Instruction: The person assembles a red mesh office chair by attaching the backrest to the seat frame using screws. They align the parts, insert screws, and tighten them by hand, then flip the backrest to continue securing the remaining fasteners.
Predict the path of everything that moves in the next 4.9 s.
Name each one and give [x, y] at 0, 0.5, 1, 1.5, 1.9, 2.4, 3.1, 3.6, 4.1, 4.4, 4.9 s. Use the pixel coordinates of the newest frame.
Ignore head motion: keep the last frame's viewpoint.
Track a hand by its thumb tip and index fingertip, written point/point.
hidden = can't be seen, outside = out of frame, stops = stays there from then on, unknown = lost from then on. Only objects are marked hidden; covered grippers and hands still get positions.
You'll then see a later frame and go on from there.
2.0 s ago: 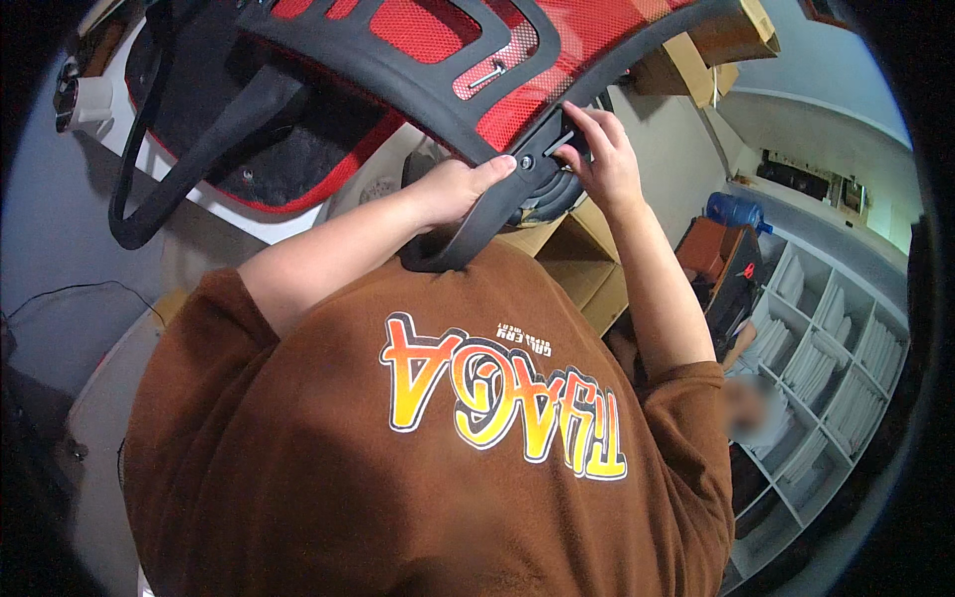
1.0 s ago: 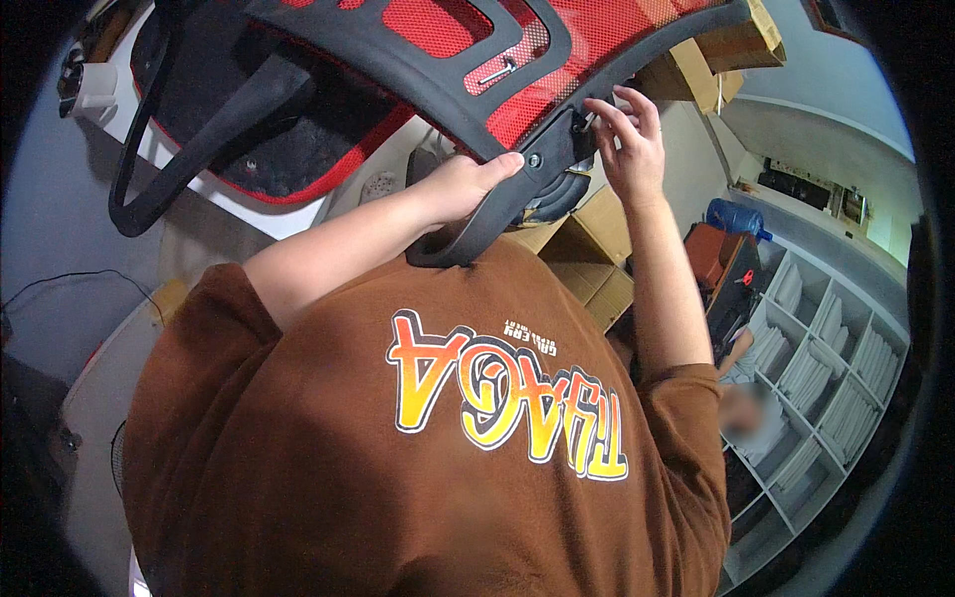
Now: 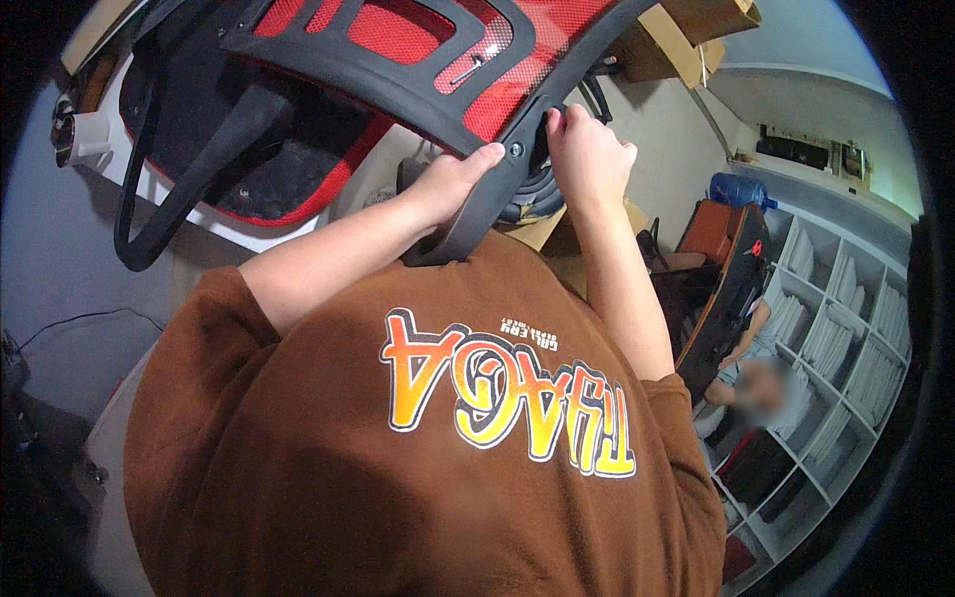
red mesh chair backrest: [489, 39] [487, 36] [483, 44] [486, 42] [485, 40] [483, 42] [485, 36] [486, 38] [489, 32] [489, 23] [482, 9]
small metal hex key: [561, 118] [561, 119] [558, 125] [560, 121] [564, 117] [562, 113] [536, 108] [542, 101] [546, 96] [550, 102] [555, 113]
left hand: [502, 140]/[505, 172] [503, 143]/[509, 174] [503, 146]/[511, 179] [505, 143]/[511, 174] [499, 151]/[504, 177] [501, 147]/[508, 176] [502, 147]/[510, 172] [502, 148]/[508, 174] [504, 149]/[509, 178] [504, 151]/[506, 182] [500, 164]/[500, 185]
right hand: [555, 115]/[569, 129] [558, 132]/[581, 146] [551, 133]/[566, 159] [555, 128]/[567, 147] [573, 130]/[573, 110] [571, 112]/[573, 86] [562, 117]/[543, 94] [555, 109]/[539, 88] [582, 114]/[547, 104] [565, 122]/[532, 102] [560, 118]/[550, 118]

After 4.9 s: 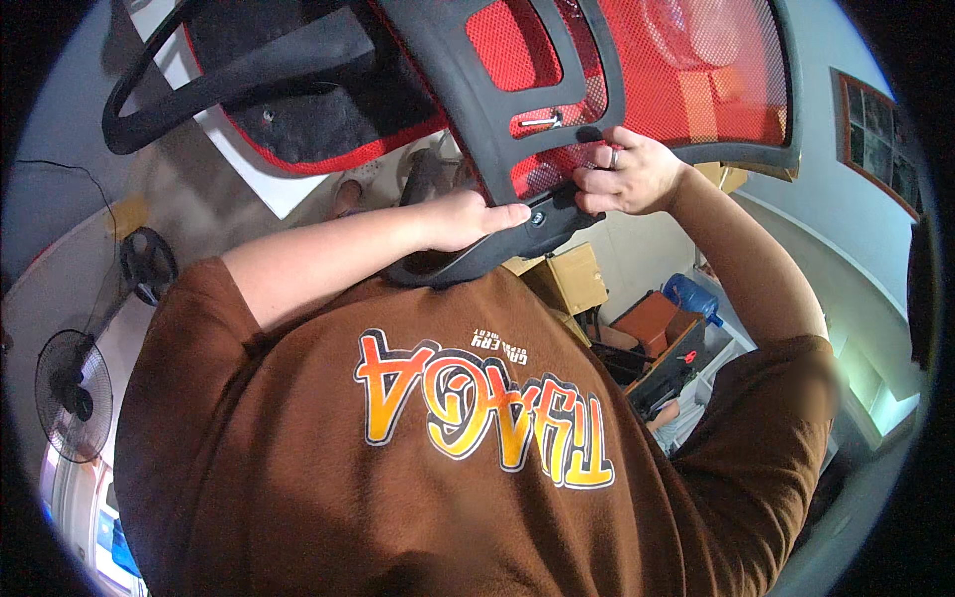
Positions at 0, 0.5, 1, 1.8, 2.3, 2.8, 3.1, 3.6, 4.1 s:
red mesh chair backrest: [589, 67] [590, 81] [564, 92] [557, 96] [568, 100] [592, 99] [584, 104] [589, 100] [582, 103]
small metal hex key: [593, 190] [592, 201] [588, 188] [589, 198] stops
left hand: [525, 212]/[512, 227] [521, 208]/[516, 220] [532, 193]/[518, 217] [531, 200]/[521, 224] [537, 204]/[519, 231] [528, 208]/[514, 234] [526, 211]/[513, 234] [529, 206]/[512, 232] [535, 204]/[516, 231]
right hand: [596, 197]/[589, 194] [580, 206]/[599, 191] [584, 185]/[602, 205] [589, 220]/[608, 223] [594, 219]/[618, 227] [581, 220]/[602, 239] [578, 212]/[582, 245] [580, 209]/[589, 237] [579, 212]/[583, 221]

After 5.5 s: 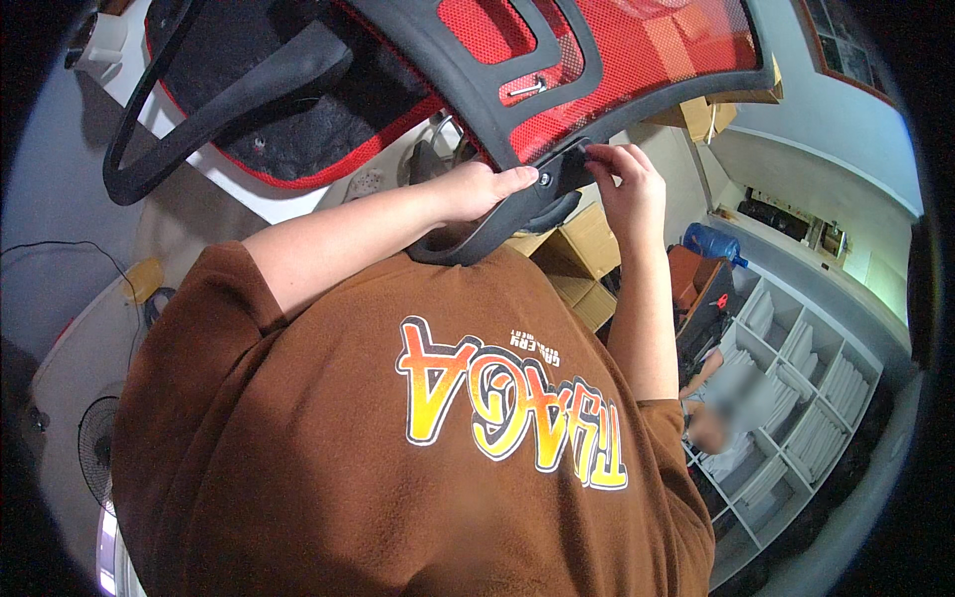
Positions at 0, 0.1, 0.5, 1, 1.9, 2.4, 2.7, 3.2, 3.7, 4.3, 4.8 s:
red mesh chair backrest: [567, 48] [566, 48] [565, 50] [564, 49] [558, 45] [562, 50] [557, 60] [555, 62] [528, 61] [514, 44] [514, 61]
black plastic armrest: [503, 221] [502, 222] [500, 222] [501, 223] [492, 227] [494, 230] [482, 226] [486, 225] [497, 216] [487, 215] [490, 226]
left hand: [537, 173]/[524, 199] [536, 173]/[523, 199] [534, 173]/[518, 205] [534, 171]/[522, 202] [521, 178]/[513, 204] [523, 174]/[516, 192] [512, 177]/[504, 197] [519, 172]/[512, 194] [531, 161]/[525, 193] [530, 159]/[532, 191] [525, 162]/[517, 198]
right hand: [591, 163]/[591, 150] [589, 165]/[590, 155] [592, 159]/[593, 150] [590, 156]/[587, 136] [586, 152]/[571, 142] [588, 165]/[600, 145] [583, 168]/[596, 148] [588, 168]/[600, 158] [582, 154]/[594, 164] [584, 169]/[589, 174] [578, 165]/[602, 196]

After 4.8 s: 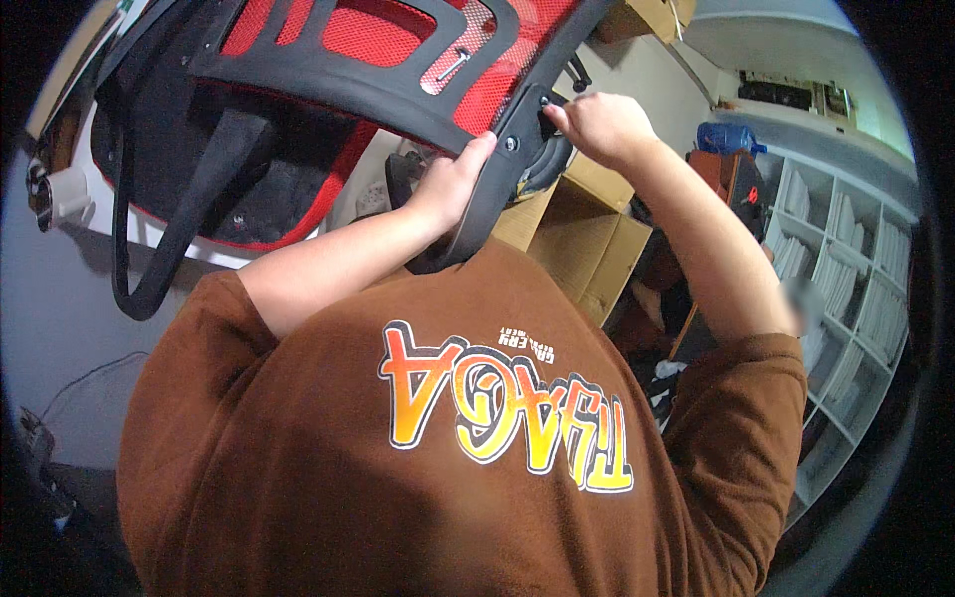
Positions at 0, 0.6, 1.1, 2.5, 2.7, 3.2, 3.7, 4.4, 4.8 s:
red mesh chair backrest: [433, 42] [446, 48] [429, 44] outside outside outside outside outside outside
black plastic armrest: [483, 204] [483, 211] [473, 209] [416, 199] [416, 199] [484, 204] [510, 212] [647, 309] [730, 351]
small metal hex key: [548, 103] [545, 112] [542, 111] [523, 175] [516, 173] [546, 155] hidden hidden [775, 271]
silver screw: [452, 66] [452, 66] [452, 66] hidden [393, 17] [196, 82] [220, 86] hidden hidden
silver screw: [545, 101] [542, 105] [539, 108] [491, 107] [491, 107] [542, 98] [562, 107] [713, 185] [791, 251]
left hand: [487, 133]/[498, 168] [486, 141]/[491, 178] [484, 144]/[491, 170] [414, 48]/[415, 39] [351, 16]/[346, 1] [188, 85]/[180, 89] outside/[251, 20] outside unknown
right hand: [544, 113]/[584, 134] [539, 119]/[570, 143] [540, 120]/[563, 148] [513, 184]/[500, 185] [511, 166]/[501, 183] [557, 138]/[542, 145] [544, 147]/[552, 149] [678, 219]/[702, 224] [736, 261]/[757, 267]

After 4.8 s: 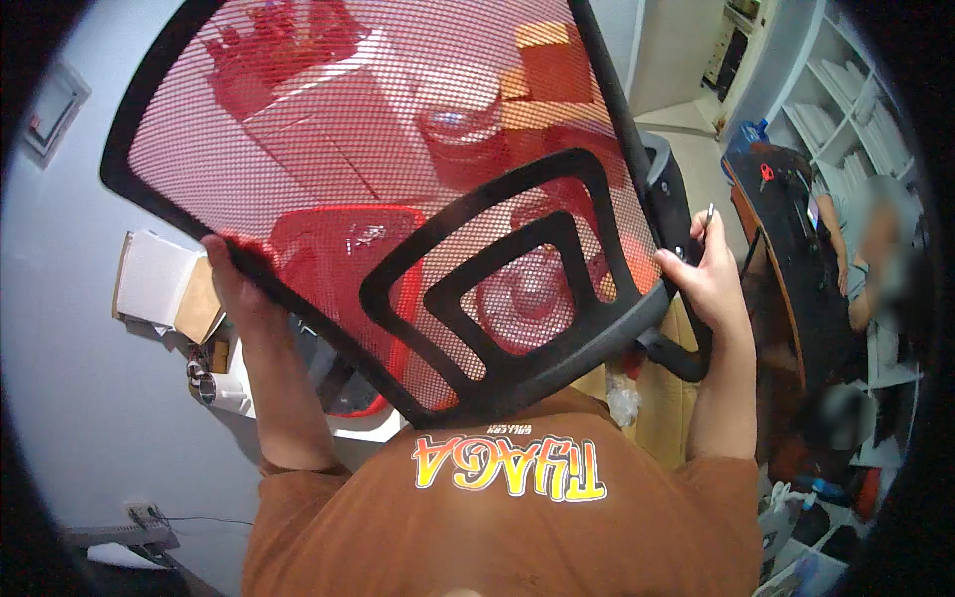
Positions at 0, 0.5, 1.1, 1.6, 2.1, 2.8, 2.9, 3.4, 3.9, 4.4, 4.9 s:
red mesh chair backrest: [410, 187] [312, 150] [254, 216] [256, 409] [302, 508] [252, 582] outside outside [213, 436] [558, 266] [591, 314]
black plastic armrest: [689, 321] [693, 81] hidden hidden hidden hidden hidden hidden outside [220, 83] [523, 150]
black plastic armrest: [316, 366] [316, 366] [316, 366] [316, 366] [316, 366] [316, 366] [316, 366] [283, 344] [455, 328] [741, 385] [733, 439]
small metal hex key: [709, 215] hidden hidden hidden hidden [232, 340] [246, 326] [298, 306] [470, 247] [707, 379] [782, 429]
silver screw: [664, 190] hidden hidden hidden outside hidden hidden hidden hidden hidden [497, 231]
left hand: [196, 242]/[229, 232] [85, 409]/[83, 346] [147, 556]/[134, 469] outside/[197, 588] outside/[242, 593] outside outside outside [209, 595]/[220, 578] [329, 277]/[369, 284] [501, 268]/[508, 289]
right hand: [665, 249]/[693, 232] [631, 184]/[567, 154] [479, 71]/[483, 50] [302, 229]/[305, 174] [204, 585]/[181, 554] [229, 352]/[243, 346] [244, 340]/[253, 337] [252, 361]/[256, 362] [467, 251]/[447, 270] [780, 368]/[765, 364] [781, 421]/[768, 422]

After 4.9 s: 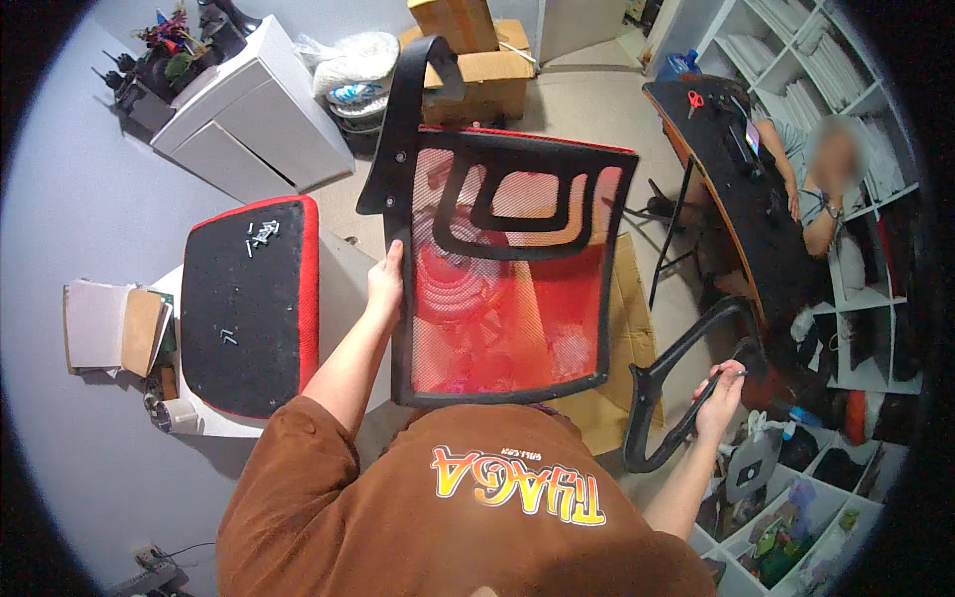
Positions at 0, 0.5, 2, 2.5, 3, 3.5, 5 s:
red mesh chair backrest: [507, 269] [479, 256] [444, 194] [428, 165] [440, 176] [421, 189] [493, 282]
black plastic armrest: [403, 112] [364, 115] [166, 149] [162, 129] [170, 117] [173, 159] [355, 197]
black plastic armrest: [689, 381] [662, 350] [686, 162] [794, 155] [771, 224] [631, 464] [607, 426]
small metal hex key: [739, 373] [711, 330] hidden hidden hidden hidden hidden
silver screw: [392, 200] [356, 190] hidden hidden hidden hidden hidden
left hand: [395, 240]/[412, 259] [358, 227]/[381, 256] [310, 226]/[339, 216] [290, 204]/[310, 220] [293, 205]/[308, 223] [296, 234]/[314, 237] [399, 247]/[393, 234]
right hand: [736, 365]/[722, 366] [702, 325]/[689, 328] [807, 193]/[783, 140] unknown

